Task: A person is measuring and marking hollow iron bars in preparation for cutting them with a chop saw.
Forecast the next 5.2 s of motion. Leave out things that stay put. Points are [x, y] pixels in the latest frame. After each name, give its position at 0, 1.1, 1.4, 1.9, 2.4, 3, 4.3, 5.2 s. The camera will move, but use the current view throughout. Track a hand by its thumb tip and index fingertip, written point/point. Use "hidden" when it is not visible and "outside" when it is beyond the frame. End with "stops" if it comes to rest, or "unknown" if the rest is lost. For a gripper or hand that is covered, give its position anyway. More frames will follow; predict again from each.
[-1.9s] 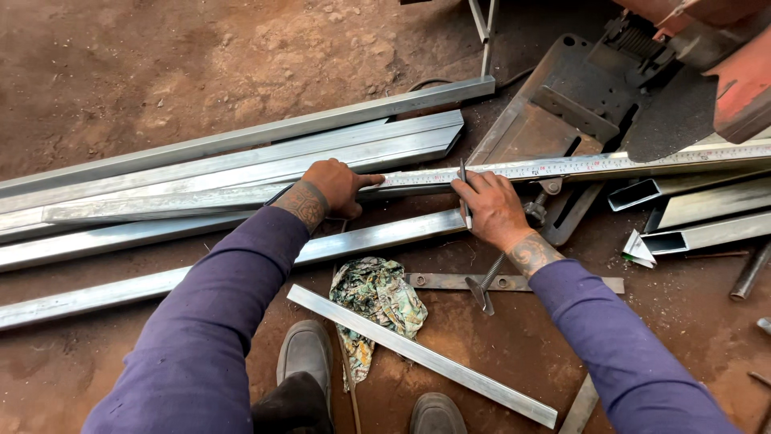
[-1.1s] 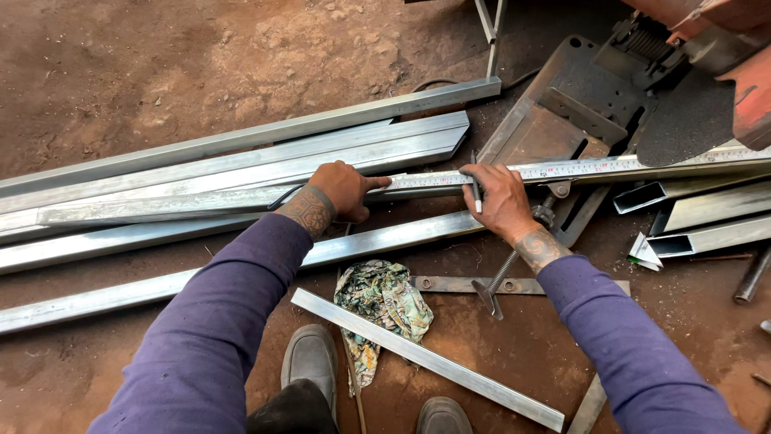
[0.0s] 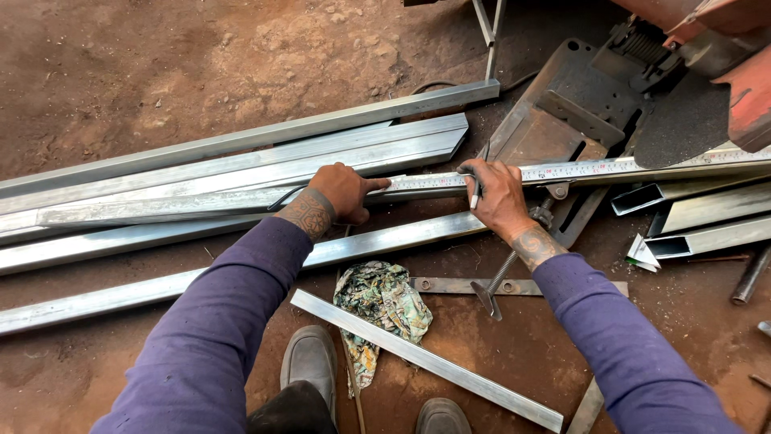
right hand: [468, 180]/[462, 169] [463, 188]/[458, 172] [463, 186]/[462, 166] [465, 187]/[464, 166] [461, 191]/[461, 170] stops

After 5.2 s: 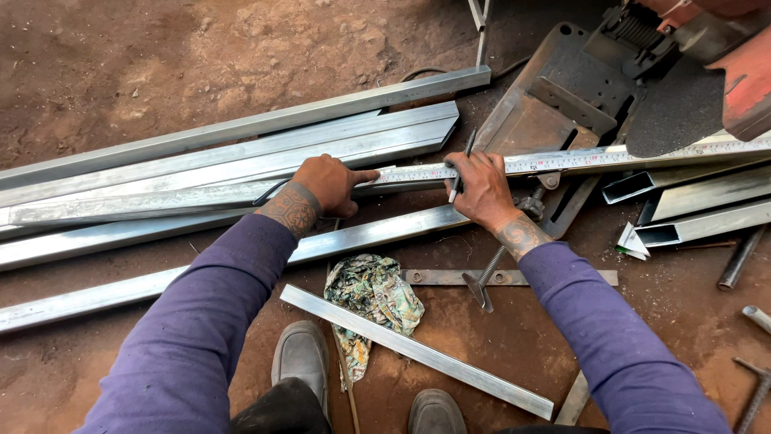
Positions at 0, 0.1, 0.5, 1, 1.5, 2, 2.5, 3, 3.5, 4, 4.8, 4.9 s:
black marking pen with white tip: [460, 171] [460, 171] [460, 172] [461, 172] [460, 172] [457, 170] [465, 169] [460, 171] [470, 173] [520, 188] [528, 190] [527, 188]
right hand: [449, 184]/[447, 160] [449, 185]/[447, 161] [448, 185]/[447, 161] [449, 185]/[447, 162] [448, 185]/[447, 161] [446, 184]/[444, 161] [452, 179]/[452, 159] [447, 182]/[447, 162] [454, 169]/[458, 157] [515, 173]/[498, 170] [516, 175]/[515, 185] [514, 174]/[515, 184]

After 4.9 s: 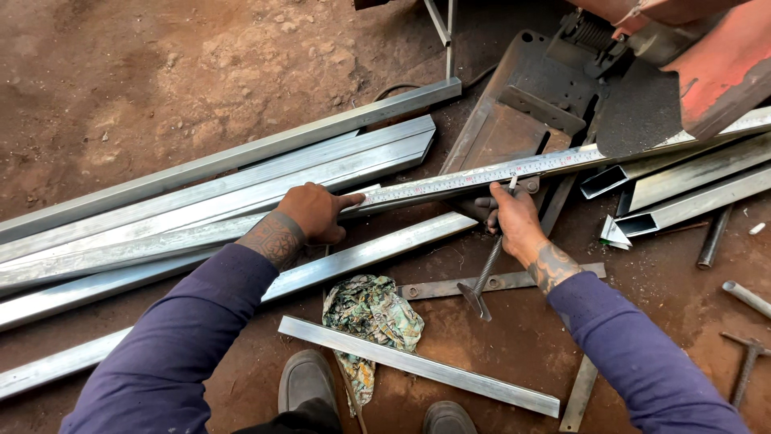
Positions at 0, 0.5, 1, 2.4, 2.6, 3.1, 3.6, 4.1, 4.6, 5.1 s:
black marking pen with white tip: [507, 195] [505, 192] [505, 191] [510, 184] [509, 185] [506, 184] [500, 191] [461, 166] [451, 166] [470, 145]
left hand: [340, 229]/[360, 194] [338, 230]/[359, 195] [328, 231]/[348, 196] [318, 238]/[343, 202] stops
right hand: [494, 183]/[495, 192] [491, 183]/[496, 192] [492, 182]/[496, 191] [497, 177]/[498, 185] [495, 179]/[494, 187] [492, 181]/[492, 188] [511, 154]/[485, 169] [445, 177]/[441, 170] [426, 183]/[439, 169] [449, 146]/[459, 144]

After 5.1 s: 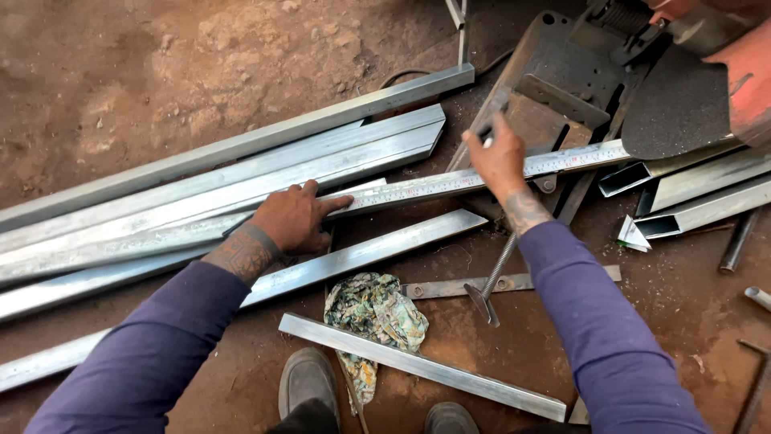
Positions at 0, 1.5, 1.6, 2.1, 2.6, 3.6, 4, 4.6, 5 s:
black marking pen with white tip: [487, 137] [469, 162] [468, 162] [466, 161] [466, 161] [464, 163] [464, 163] [486, 149] [515, 189]
right hand: [465, 138]/[475, 136] [451, 168]/[447, 165] [449, 170]/[446, 166] [447, 168]/[446, 168] [447, 170]/[446, 170] [442, 170]/[443, 171] [444, 171]/[444, 173] [461, 147]/[460, 151] [510, 165]/[493, 182]

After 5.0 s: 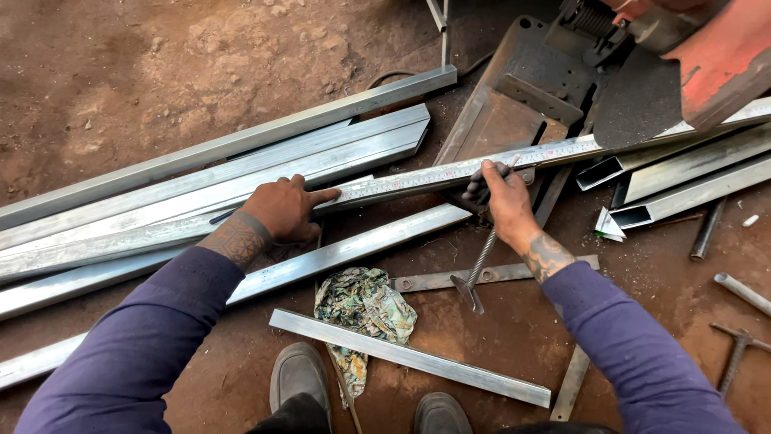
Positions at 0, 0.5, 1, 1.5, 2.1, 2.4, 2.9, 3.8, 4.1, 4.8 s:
tape measure: [406, 181] [409, 181] [409, 180] [408, 181] [405, 181] [404, 184] [400, 183] [389, 186] stops
black marking pen with white tip: [493, 182] [498, 190] [496, 190] [484, 193] [489, 192] [486, 180] [487, 176] [462, 180] stops
left hand: [314, 227]/[335, 189] [313, 227]/[336, 189] [313, 227]/[336, 191] [314, 226]/[335, 190] [315, 226]/[336, 190] [315, 227]/[335, 190] [309, 229]/[330, 193] [282, 232]/[306, 197] stops
right hand: [488, 160]/[472, 177] [495, 167]/[472, 183] [493, 170]/[469, 189] [469, 179]/[458, 192] [477, 175]/[468, 186] [473, 172]/[467, 186] [468, 172]/[463, 182] [445, 180]/[440, 190] stops

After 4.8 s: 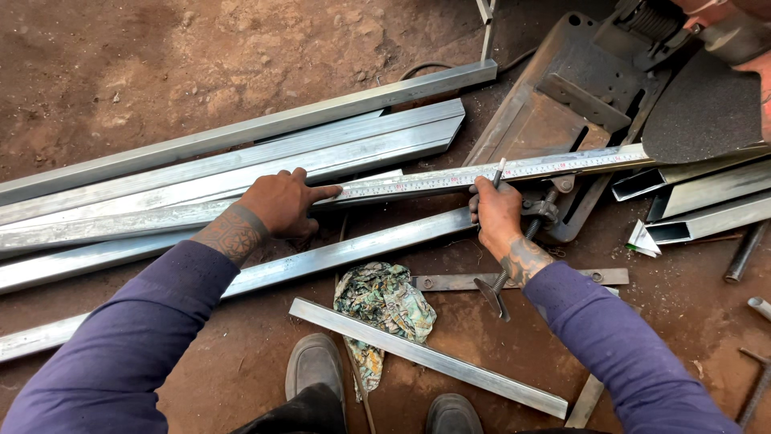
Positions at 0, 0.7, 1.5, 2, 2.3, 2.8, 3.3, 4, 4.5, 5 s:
black marking pen with white tip: [496, 178] [496, 180] [499, 179] [498, 181] [499, 180] [497, 177] [497, 178] [498, 178] [475, 197] [464, 198]
right hand: [479, 181]/[471, 190] [480, 181]/[472, 190] [481, 181]/[475, 190] [480, 182]/[474, 191] [480, 181]/[474, 190] [481, 180]/[473, 189] [480, 181]/[472, 189] [481, 181]/[471, 191] [460, 196]/[450, 192] [447, 206]/[444, 186]

